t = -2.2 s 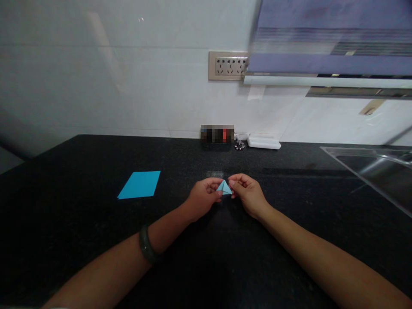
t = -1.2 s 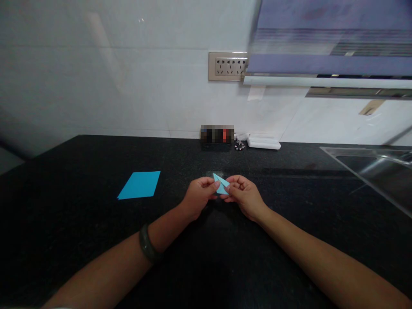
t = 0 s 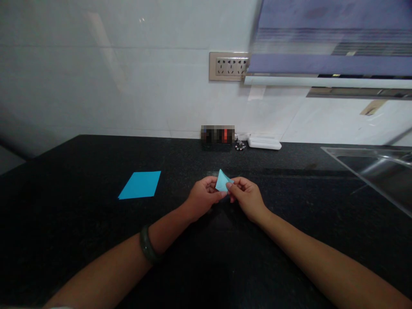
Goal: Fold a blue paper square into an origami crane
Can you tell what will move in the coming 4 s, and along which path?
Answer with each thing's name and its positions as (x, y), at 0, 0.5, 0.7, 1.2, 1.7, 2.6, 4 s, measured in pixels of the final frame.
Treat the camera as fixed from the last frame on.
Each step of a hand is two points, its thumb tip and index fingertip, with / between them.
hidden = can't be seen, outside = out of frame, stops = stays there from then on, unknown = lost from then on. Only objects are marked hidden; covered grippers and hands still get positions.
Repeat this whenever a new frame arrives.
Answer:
folded light blue origami paper: (223, 181) (223, 181) (222, 180) (221, 182) (224, 189) (226, 191) (230, 189)
left hand: (227, 192)/(226, 184) (218, 181)/(220, 189) (216, 179)/(222, 183) (217, 180)/(223, 181) (219, 181)/(227, 187) (220, 182)/(227, 188) (228, 194)/(228, 197)
right hand: (229, 184)/(228, 187) (229, 185)/(229, 190) (233, 181)/(230, 191) (231, 184)/(229, 185) (231, 185)/(227, 188) (231, 187)/(226, 178) (233, 183)/(228, 180)

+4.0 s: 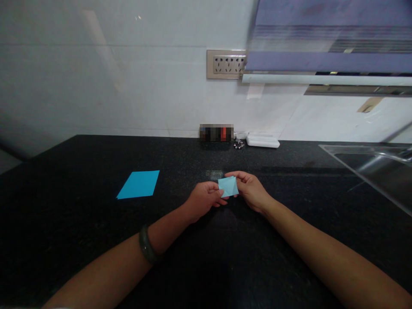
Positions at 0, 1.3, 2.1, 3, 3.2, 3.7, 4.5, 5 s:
left hand: (226, 191)/(226, 194) (225, 193)/(225, 194) (222, 194)/(222, 192) (224, 192)/(229, 194) (222, 191)/(228, 195) (223, 189)/(227, 190) (219, 179)/(226, 187) (219, 179)/(226, 186)
right hand: (231, 180)/(226, 177) (224, 191)/(223, 174) (224, 195)/(223, 171) (224, 186)/(226, 188) (222, 190)/(225, 188) (226, 185)/(225, 186) (222, 191)/(223, 182) (225, 189)/(223, 182)

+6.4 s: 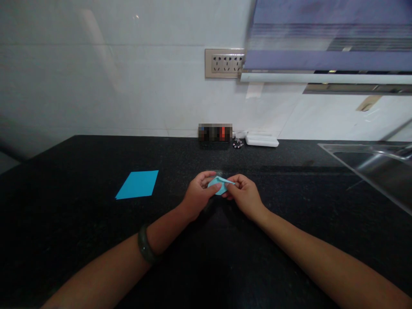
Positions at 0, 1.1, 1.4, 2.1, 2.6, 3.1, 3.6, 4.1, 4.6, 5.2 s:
left hand: (221, 186)/(217, 175) (221, 190)/(226, 187) (220, 189)/(224, 186) (218, 186)/(220, 186) (219, 186)/(220, 187) (216, 182)/(217, 185) (217, 186)/(218, 180) (216, 186)/(215, 179) (217, 184)/(217, 183) (217, 185)/(216, 184)
right hand: (227, 184)/(227, 184) (226, 188)/(226, 189) (226, 188)/(226, 190) (226, 187)/(226, 190) (225, 188)/(227, 192) (225, 185)/(221, 188) (222, 185)/(221, 191) (223, 185)/(222, 191) (223, 184)/(222, 194) (223, 184)/(221, 195)

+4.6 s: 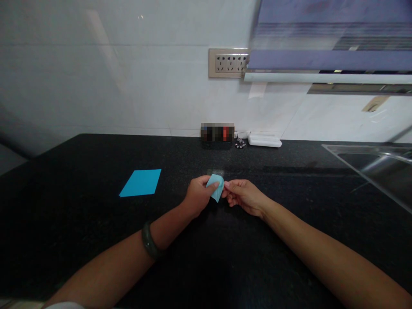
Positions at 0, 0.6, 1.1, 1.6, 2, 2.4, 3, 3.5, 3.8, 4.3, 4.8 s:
folded light blue origami paper: (216, 187) (217, 188) (219, 187) (219, 186) (223, 186) (227, 186) (228, 193) (227, 194) (227, 194) (226, 195) (221, 195)
left hand: (220, 183)/(220, 183) (220, 185)/(219, 184) (220, 181)/(219, 177) (222, 186)/(218, 180) (224, 189)/(224, 181) (224, 190)/(227, 178) (224, 188)/(226, 188) (223, 188)/(225, 189) (224, 187)/(226, 189) (224, 188)/(226, 189) (222, 182)/(223, 185)
right hand: (226, 184)/(225, 193) (226, 184)/(224, 194) (225, 184)/(226, 193) (225, 188)/(225, 188) (231, 188)/(227, 187) (236, 185)/(230, 182) (234, 187)/(227, 186) (233, 189)/(227, 186) (234, 190)/(228, 186) (233, 193)/(227, 189) (229, 191)/(225, 191)

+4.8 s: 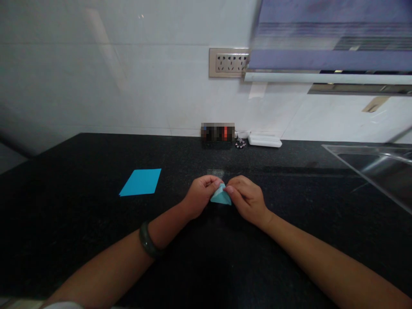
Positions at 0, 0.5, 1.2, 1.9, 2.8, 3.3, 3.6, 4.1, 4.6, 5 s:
left hand: (222, 182)/(223, 185) (219, 184)/(219, 182) (220, 182)/(221, 184) (221, 183)/(223, 187) (220, 182)/(221, 185) (220, 184)/(223, 183) (219, 182)/(221, 184) (220, 183)/(221, 185) (222, 181)/(222, 186) (227, 190)/(223, 192)

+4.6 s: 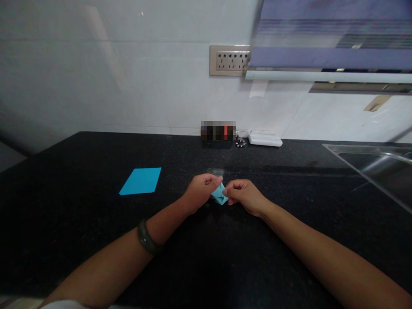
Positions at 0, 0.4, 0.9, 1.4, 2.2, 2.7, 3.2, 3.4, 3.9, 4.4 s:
folded light blue origami paper: (220, 194) (220, 197) (220, 198) (220, 197) (228, 195) (221, 184) (225, 189) stops
left hand: (223, 180)/(223, 185) (227, 189)/(223, 191) (225, 185)/(220, 192) (227, 188)/(223, 191) (228, 195)/(227, 186) (225, 187)/(223, 184) (226, 188)/(226, 188) stops
right hand: (224, 192)/(227, 196) (223, 193)/(227, 198) (223, 195)/(227, 199) (224, 195)/(226, 199) (230, 184)/(227, 180) (226, 187)/(225, 178) (230, 183)/(227, 181) (230, 183)/(228, 185) (231, 182)/(228, 182) (234, 179)/(230, 183)

